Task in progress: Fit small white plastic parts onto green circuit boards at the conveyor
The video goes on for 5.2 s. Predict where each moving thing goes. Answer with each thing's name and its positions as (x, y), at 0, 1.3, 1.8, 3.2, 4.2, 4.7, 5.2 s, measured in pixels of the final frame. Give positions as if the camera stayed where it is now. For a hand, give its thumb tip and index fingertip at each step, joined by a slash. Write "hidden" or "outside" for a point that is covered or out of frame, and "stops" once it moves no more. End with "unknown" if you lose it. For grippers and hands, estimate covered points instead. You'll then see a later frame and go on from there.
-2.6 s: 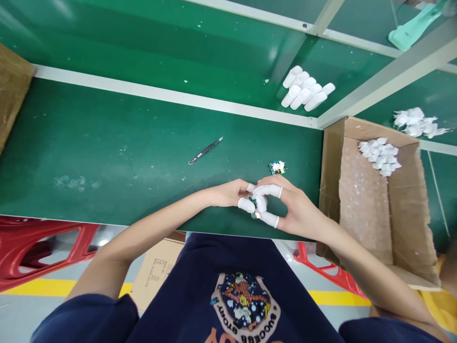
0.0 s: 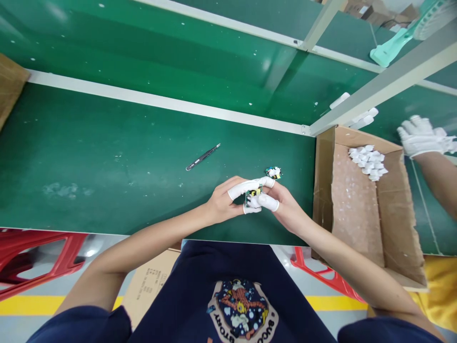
green circuit board with white part: (253, 197) (254, 192) (261, 188) (350, 91) (350, 91) (350, 91) hidden
green circuit board with yellow component: (273, 172) (273, 172) (273, 172) (273, 172) (255, 195) (256, 194) (250, 195)
left hand: (261, 213)/(261, 185) (259, 208)/(258, 179) (256, 202)/(257, 192) (247, 196)/(259, 174) (249, 200)/(254, 186) (250, 199)/(254, 186) (254, 203)/(253, 191)
right hand: (255, 197)/(251, 187) (258, 191)/(250, 181) (251, 213)/(243, 178) (271, 184)/(262, 175) (374, 177)/(382, 175) (402, 164)/(393, 168) (259, 200)/(267, 207)

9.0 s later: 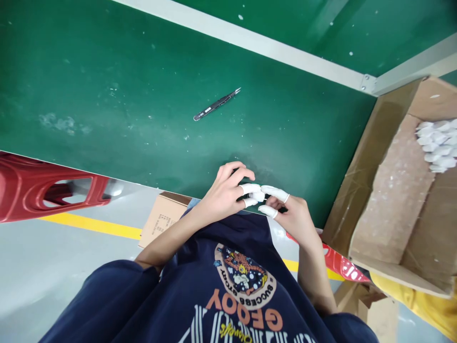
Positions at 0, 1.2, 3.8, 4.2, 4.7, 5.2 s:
green circuit board with yellow component: (259, 196) (256, 187) (283, 165) (297, 163) (299, 174) (299, 179)
small white plastic part: (259, 196) (257, 190) hidden (302, 163) (301, 177) (299, 185)
left hand: (255, 198)/(255, 192) (249, 191)/(255, 181) (283, 175)/(272, 175) (300, 172)/(294, 170) (293, 179)/(283, 184) (294, 178)/(295, 194)
right hand: (263, 205)/(261, 197) (255, 191)/(258, 180) unknown

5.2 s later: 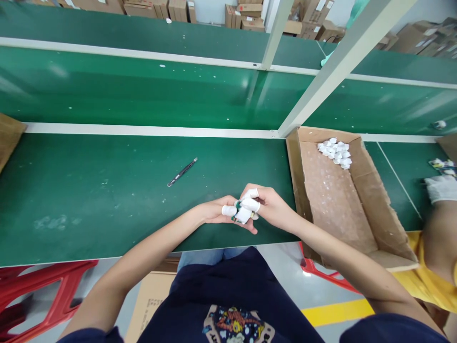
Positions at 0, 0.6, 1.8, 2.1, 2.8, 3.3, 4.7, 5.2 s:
green circuit board with yellow component: (242, 211) (238, 203) (242, 201) (241, 202) (244, 208) (245, 210) (239, 204) (239, 204)
small white plastic part: (243, 214) (239, 199) (246, 199) (244, 201) (246, 210) (246, 209) (241, 204) (242, 205)
left hand: (234, 211)/(249, 222) (231, 186)/(247, 212) (236, 199)/(251, 202) (236, 198)/(250, 203) (244, 208)/(251, 208) (236, 206)/(255, 208) (226, 204)/(251, 202) (228, 206)/(253, 206)
right hand: (242, 202)/(245, 210) (242, 215)/(237, 190) (246, 208)/(244, 192) (247, 204)/(244, 196) (247, 212)/(247, 202) (250, 210)/(244, 201) (245, 218)/(242, 190) (242, 218)/(242, 197)

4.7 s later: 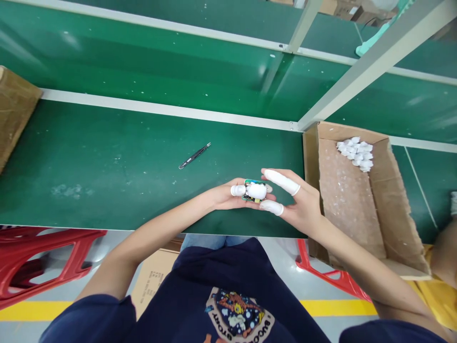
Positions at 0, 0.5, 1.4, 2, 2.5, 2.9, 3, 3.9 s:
left hand: (242, 189)/(266, 191) (244, 191)/(266, 195) (250, 192)/(261, 195) (254, 194)/(262, 196) (245, 191)/(268, 198) (242, 190)/(267, 195) (245, 191)/(267, 195) (254, 198)/(265, 198)
right hand: (260, 206)/(262, 176) (255, 206)/(260, 184) (256, 200)/(260, 186) (256, 203)/(260, 183) (260, 203)/(265, 183) (265, 200)/(262, 189) (268, 199)/(263, 189) (258, 200)/(259, 189)

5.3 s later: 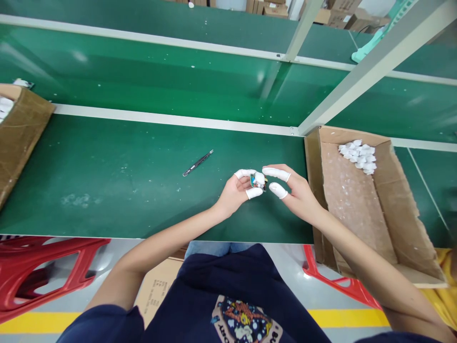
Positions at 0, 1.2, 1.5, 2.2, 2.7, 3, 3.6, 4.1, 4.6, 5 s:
green circuit board with yellow component: (258, 182) (261, 193) (262, 194) (263, 196) (263, 192) (261, 188) (266, 196) (265, 197) (262, 193) (259, 190)
small white plastic part: (260, 178) (264, 188) (265, 189) (267, 192) (266, 190) (264, 188) (270, 195) (268, 195) (267, 190) (263, 187)
left hand: (265, 193)/(256, 176) (263, 199)/(264, 185) (264, 201)/(264, 184) (261, 200)/(268, 185) (261, 199)/(264, 182) (265, 203)/(261, 179) (268, 212)/(267, 186) (263, 204)/(275, 191) (260, 196)/(273, 184) (257, 191)/(264, 180)
right hand: (270, 186)/(263, 172) (270, 195)/(270, 192) (271, 197)/(270, 193) (270, 195)/(271, 194) (268, 205)/(269, 187) (270, 201)/(270, 180) (273, 202)/(269, 192) (275, 201)/(270, 179) (267, 197)/(266, 188) (264, 190)/(262, 186)

